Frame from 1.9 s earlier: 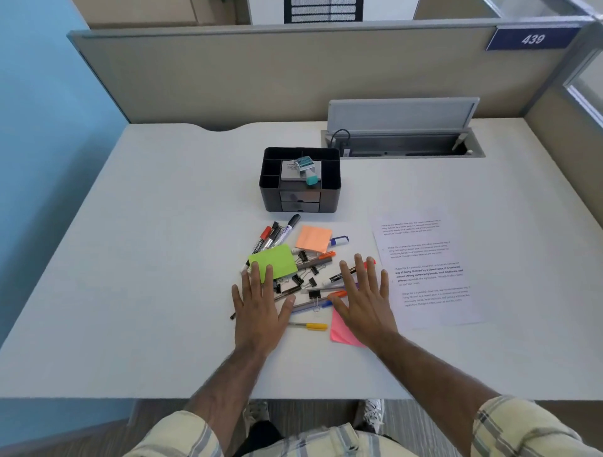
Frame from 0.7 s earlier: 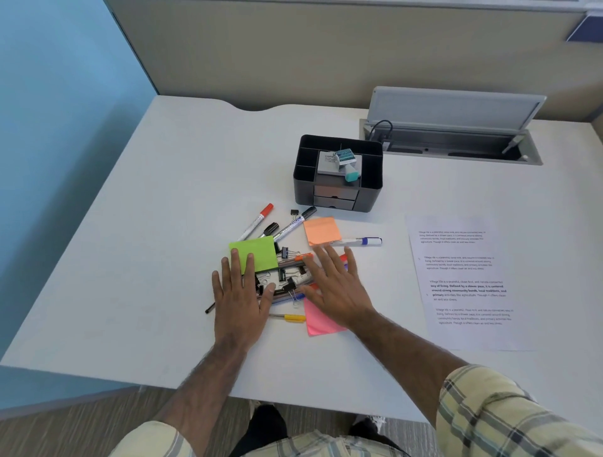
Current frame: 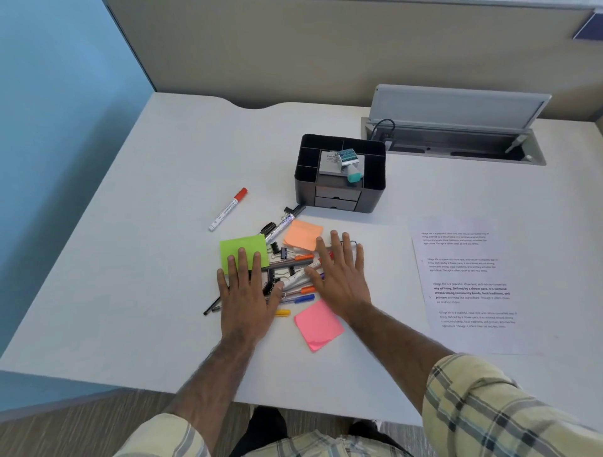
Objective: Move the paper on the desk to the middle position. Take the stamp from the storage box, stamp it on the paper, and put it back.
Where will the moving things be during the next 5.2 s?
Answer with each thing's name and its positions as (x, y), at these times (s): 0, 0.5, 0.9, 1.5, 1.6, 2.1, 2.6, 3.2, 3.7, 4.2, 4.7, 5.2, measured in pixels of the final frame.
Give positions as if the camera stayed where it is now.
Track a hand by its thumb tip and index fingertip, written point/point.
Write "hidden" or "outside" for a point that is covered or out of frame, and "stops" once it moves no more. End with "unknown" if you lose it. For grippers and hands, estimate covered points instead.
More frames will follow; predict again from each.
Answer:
printed paper sheet: (468, 282) (468, 282) (468, 282) (441, 284) (429, 284) (417, 288) (401, 289) stops
teal stamp: (351, 165) (351, 165) (351, 165) (351, 165) (351, 165) (351, 165) (351, 165) (351, 165) (347, 155) (374, 134) (365, 143) (349, 158)
ink pad lid: (337, 164) (337, 164) (337, 164) (337, 164) (337, 164) (337, 164) (337, 164) (337, 164) (332, 165) (341, 160) (340, 145) (336, 142)
pink sticky note pad: (318, 325) (318, 325) (316, 324) (310, 313) (310, 314) (302, 309) stops
red-capped marker: hidden (297, 274) (309, 268) (312, 267) (312, 267) (303, 271) stops
blue-capped marker: (351, 244) (315, 246) (322, 245) stops
thin black pencil: (213, 304) (208, 291) (214, 287) stops
dark gray pen: (287, 264) (284, 263) (274, 263) (278, 263) stops
yellow-capped pen: (280, 313) (258, 310) (238, 307) (235, 316) (235, 317) (260, 308) stops
purple-capped pen: hidden hidden (317, 277) (317, 271) (317, 271) (304, 276) stops
blue-capped pen: (296, 301) (294, 297) (249, 303) (259, 302) (261, 302) (268, 301) stops
pile of black binder clips: (275, 276) (275, 270) (249, 281) (247, 280) (247, 281) (261, 280) stops
left hand: (278, 283)/(253, 257) (288, 278)/(264, 249) (316, 307)/(300, 270) (308, 294)/(299, 261) (312, 292)/(302, 260) (384, 320)/(376, 284) (379, 324)/(373, 285) (318, 183)/(313, 157) (329, 175)/(333, 147) (329, 162)/(331, 148) (322, 132)/(327, 131) (322, 130)/(327, 128)
right hand: (309, 266)/(321, 237) (307, 269)/(317, 241) (397, 258)/(417, 239) (387, 269)/(405, 256) (386, 269)/(398, 256) (394, 282)/(413, 260) (409, 290)/(425, 268) (372, 198)/(356, 176) (361, 184)/(352, 179) (389, 136)/(378, 128) (379, 139)/(364, 132) (364, 150)/(345, 137)

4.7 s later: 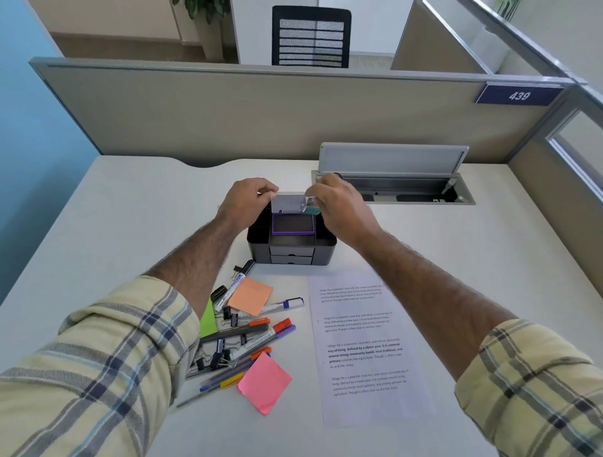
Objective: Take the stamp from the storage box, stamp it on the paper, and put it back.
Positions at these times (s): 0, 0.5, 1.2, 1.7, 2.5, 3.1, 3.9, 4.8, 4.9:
teal stamp: (312, 204) (300, 217) (299, 217) (299, 218) (382, 273) (413, 385) (408, 404) stops
ink pad lid: (290, 204) (287, 201) (285, 201) (285, 206) (295, 220) stops
left hand: (271, 195)/(276, 192) (271, 192)/(276, 190) (271, 191)/(276, 189) (270, 200)/(277, 197) (277, 227)/(277, 230) (375, 370)/(360, 328) stops
right hand: (324, 201)/(309, 195) (312, 210)/(293, 199) (314, 215)/(292, 200) (305, 211)/(294, 204) (394, 273)/(385, 258) (428, 391)/(415, 374) (432, 414)/(410, 393) (428, 420)/(404, 391) (428, 420)/(404, 390)

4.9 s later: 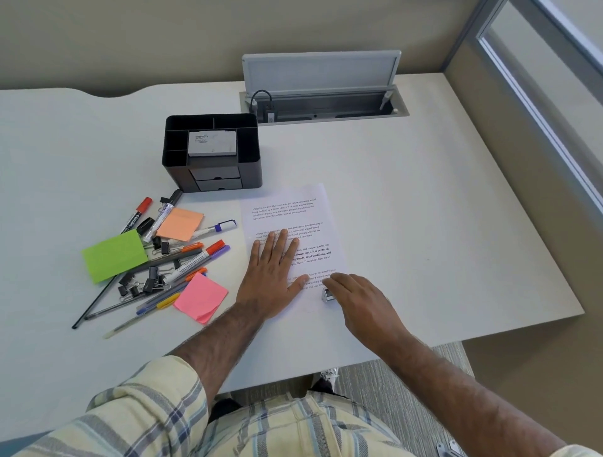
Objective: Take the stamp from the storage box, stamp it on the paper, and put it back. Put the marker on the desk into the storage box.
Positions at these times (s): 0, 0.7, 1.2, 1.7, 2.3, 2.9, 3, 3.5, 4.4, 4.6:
teal stamp: (330, 293) (337, 285) (336, 235) (228, 133) (208, 128) (202, 136) stops
red-capped marker: (136, 216) (136, 216) (136, 216) (136, 216) (136, 216) (137, 209) (137, 208) (132, 199) (157, 150) (160, 156)
left hand: (303, 274)/(292, 238) (303, 270)/(292, 236) (251, 218)/(237, 185) (211, 170)/(189, 135) (208, 176)/(187, 145) (134, 190)/(123, 179) (124, 200)/(116, 200) (132, 197)/(130, 196) (157, 204)/(152, 204) (157, 215)/(151, 213)
right hand: (350, 304)/(328, 282) (349, 277)/(339, 262) (353, 242)/(343, 224) (248, 164)/(237, 158) (231, 174)/(215, 151) (237, 179)/(234, 178) (237, 199)/(235, 198) (200, 219)/(198, 219) (156, 130)/(161, 134) (160, 144)/(160, 145)

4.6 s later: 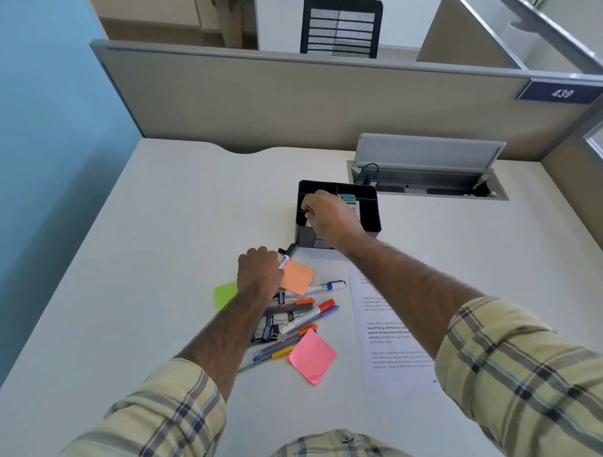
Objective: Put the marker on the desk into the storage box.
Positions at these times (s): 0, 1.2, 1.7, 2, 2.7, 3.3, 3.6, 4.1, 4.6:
black-capped marker: (284, 258) (311, 194) (308, 213) (301, 219) stops
black-capped marker: (266, 274) (266, 274) (267, 268) (280, 207) (311, 192) (308, 209) (306, 218) stops
red-capped marker: (310, 316) (310, 316) (310, 316) (310, 316) (310, 316) (320, 308) (324, 311) (331, 243) (314, 193)
left hand: (280, 266)/(272, 262) (273, 251)/(262, 248) (262, 266)/(259, 266) (281, 213)/(280, 213) (279, 245)/(284, 244) (322, 313)/(308, 306) (321, 316)/(311, 307) (330, 251)/(324, 244) (318, 279)/(314, 271)
right hand: (310, 211)/(307, 210) (326, 180)/(318, 177) (318, 200)/(308, 199) (300, 207)/(292, 191) (311, 192)/(310, 179) (326, 206)/(321, 202) (344, 229)/(339, 229) (327, 242)/(325, 241) (331, 186)/(316, 186)

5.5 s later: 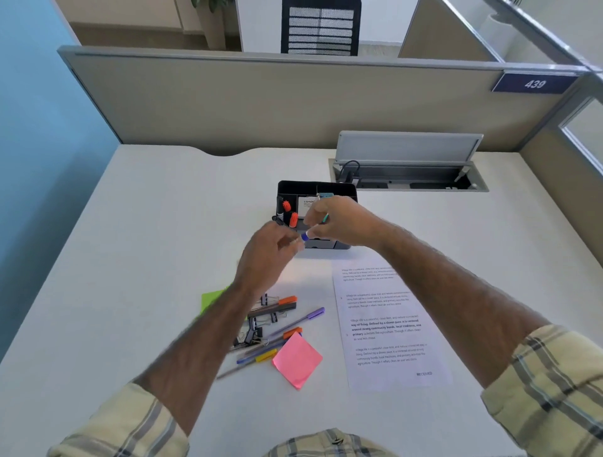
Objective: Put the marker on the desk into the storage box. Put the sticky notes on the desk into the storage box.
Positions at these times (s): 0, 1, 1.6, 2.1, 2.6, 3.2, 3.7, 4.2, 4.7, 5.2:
green sticky note pad: (213, 301) (226, 305) (234, 299) (349, 213) (355, 214) stops
orange sticky note pad: (282, 278) (282, 278) (282, 278) (282, 278) (290, 278) (289, 269) (336, 218) (343, 219) stops
blue-capped marker: (301, 238) (284, 195) stops
left hand: (302, 240)/(300, 239) (240, 305)/(228, 281) (241, 281)/(236, 283) (286, 258)/(276, 252) (294, 282)/(269, 260) (283, 257)/(279, 250) (306, 241)/(303, 241) (302, 313)/(293, 311) (289, 375)/(276, 355) (294, 368)/(281, 349)
right hand: (310, 230)/(307, 225) (300, 188)/(294, 187) (295, 259)/(296, 248) (364, 213)/(363, 217) (368, 208)/(367, 211) (337, 246)/(340, 241) (351, 226)/(351, 222) (365, 206)/(364, 202) (304, 349)/(312, 332) (318, 339)/(311, 339)

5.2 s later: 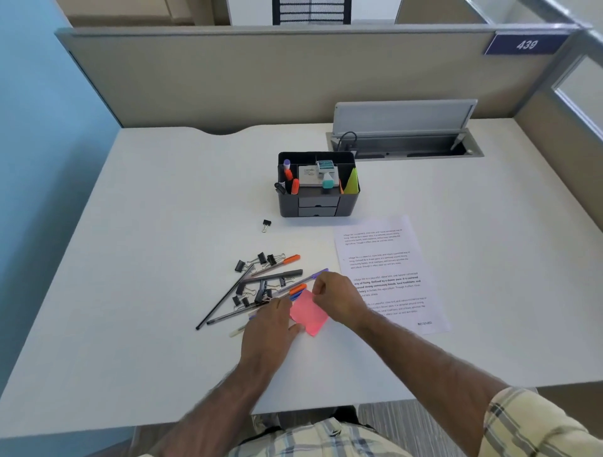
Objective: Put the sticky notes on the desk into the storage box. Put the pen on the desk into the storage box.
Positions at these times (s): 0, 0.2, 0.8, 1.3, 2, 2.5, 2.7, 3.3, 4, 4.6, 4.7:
pink sticky note pad: (309, 313) (326, 258) (354, 164) (350, 177) stops
thin black pencil: (225, 297) (225, 297) (234, 286) (241, 276) (242, 278) (266, 236) (306, 190) (356, 147) (359, 153) hidden hidden
dark gray pen: (271, 277) (271, 277) (271, 277) (271, 277) (271, 277) (271, 277) (271, 277) (296, 270) (299, 267) (321, 174) (329, 141)
left hand: (303, 320)/(290, 305) (300, 295)/(289, 285) (269, 239)/(264, 233) (240, 253)/(235, 254) (233, 278)/(227, 281) (260, 244)/(258, 246) (300, 196)/(297, 196) (297, 256)/(295, 254) (297, 264)/(295, 263) (297, 219)/(291, 207) (293, 228)/(287, 221)
right hand: (324, 293)/(317, 293) (346, 242)/(340, 237) (364, 165)/(360, 155) (359, 165)/(357, 160) (328, 197)/(325, 198) (299, 216)/(299, 203) (308, 192)/(306, 187) (375, 134)/(365, 140) (341, 182)/(334, 180) (340, 161)/(341, 156) (354, 134)/(354, 132)

